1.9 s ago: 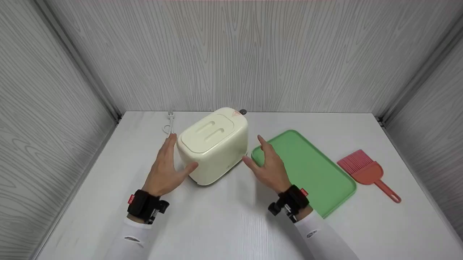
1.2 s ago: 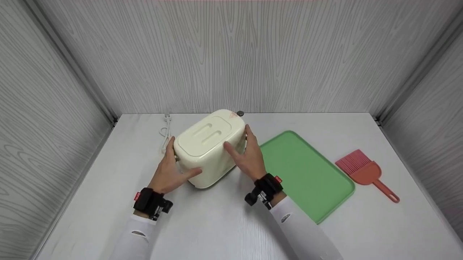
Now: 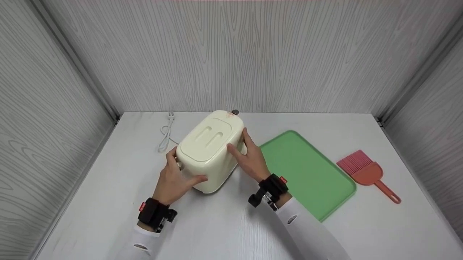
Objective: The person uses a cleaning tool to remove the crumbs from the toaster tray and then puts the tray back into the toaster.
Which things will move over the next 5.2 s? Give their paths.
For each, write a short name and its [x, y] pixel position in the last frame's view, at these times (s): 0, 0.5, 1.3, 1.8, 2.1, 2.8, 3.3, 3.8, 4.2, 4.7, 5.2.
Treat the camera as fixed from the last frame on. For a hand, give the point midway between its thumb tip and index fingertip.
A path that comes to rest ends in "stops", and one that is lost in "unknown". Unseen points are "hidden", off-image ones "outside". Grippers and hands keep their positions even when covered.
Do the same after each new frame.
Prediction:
cream toaster: [210, 151] [210, 152] [213, 155] [217, 155] [217, 156] [217, 156] [218, 157] [217, 156] [215, 155] [212, 152] [211, 151]
left hand: [191, 158] [192, 163] [197, 168] [202, 171] [202, 170] [204, 160] [209, 165] [211, 164] [213, 163] [217, 159] [217, 156]
right hand: [234, 132] [232, 136] [232, 136] [232, 132] [233, 136] [244, 174] [234, 182] [236, 178] [237, 172] [239, 164] [237, 172]

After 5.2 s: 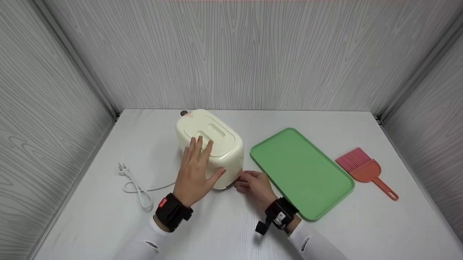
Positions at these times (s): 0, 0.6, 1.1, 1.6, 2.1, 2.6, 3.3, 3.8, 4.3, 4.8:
right hand: [236, 169] [233, 173] [233, 174] [232, 176] [231, 176] [231, 177] [233, 177] [237, 180] [241, 183] [244, 186]

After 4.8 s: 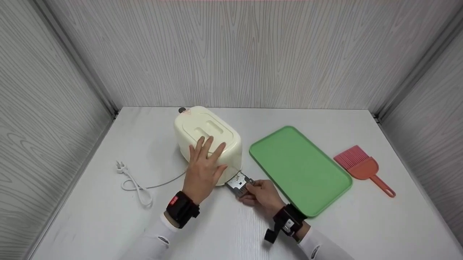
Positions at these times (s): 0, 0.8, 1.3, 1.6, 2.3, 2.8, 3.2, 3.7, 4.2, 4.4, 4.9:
metal crumb tray: [239, 183] [240, 184] [240, 184] [242, 186] [246, 190] [250, 193] [254, 195] [260, 197] [269, 189] [272, 187] [278, 179]
right hand: [243, 184] [246, 186] [248, 188] [250, 189] [260, 197] [265, 201] [271, 206] [277, 209] [286, 201] [288, 199] [293, 194]

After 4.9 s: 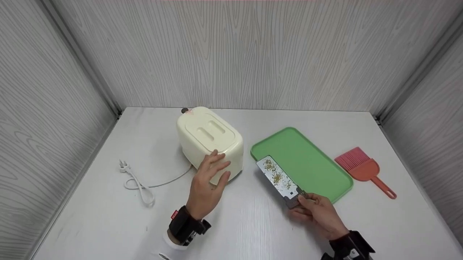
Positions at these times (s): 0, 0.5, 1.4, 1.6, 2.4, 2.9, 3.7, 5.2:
metal crumb tray: [279, 180] [281, 172] [274, 167] [273, 167] [272, 166] [274, 168] stops
left hand: [228, 164] [251, 178] [271, 185] [272, 185] [269, 184] stops
right hand: [294, 194] [293, 186] [282, 182] [280, 183] [282, 181] [282, 183] [279, 185] [368, 164]

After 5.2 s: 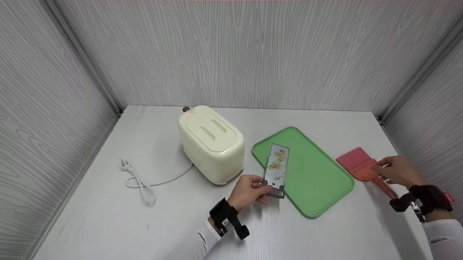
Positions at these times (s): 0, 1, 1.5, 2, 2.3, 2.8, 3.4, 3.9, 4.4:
metal crumb tray: [276, 170] [276, 171] [277, 171] [277, 171] [278, 171] [277, 167] [283, 165] [283, 166] [283, 179]
orange hand brush with pink bristles: [365, 168] [364, 168] [364, 167] [363, 161] [367, 156] [355, 149] [330, 145] [315, 150] [305, 158]
left hand: [269, 184] [269, 185] [269, 185] [268, 184] [269, 183] [268, 179] [274, 175] [276, 173] [278, 173]
right hand: [370, 164] [373, 180] [371, 180] [369, 169] [374, 164] [365, 156] [341, 152] [326, 155] [316, 162]

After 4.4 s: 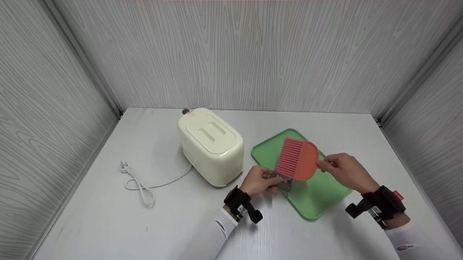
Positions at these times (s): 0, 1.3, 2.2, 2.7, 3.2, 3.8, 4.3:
metal crumb tray: [283, 181] [284, 171] stops
orange hand brush with pink bristles: [304, 160] [316, 159] [307, 168] [314, 167] [321, 155] [305, 155] [310, 158]
right hand: [315, 164] [327, 163] [318, 172] [328, 172] [330, 159] [315, 155] [319, 159]

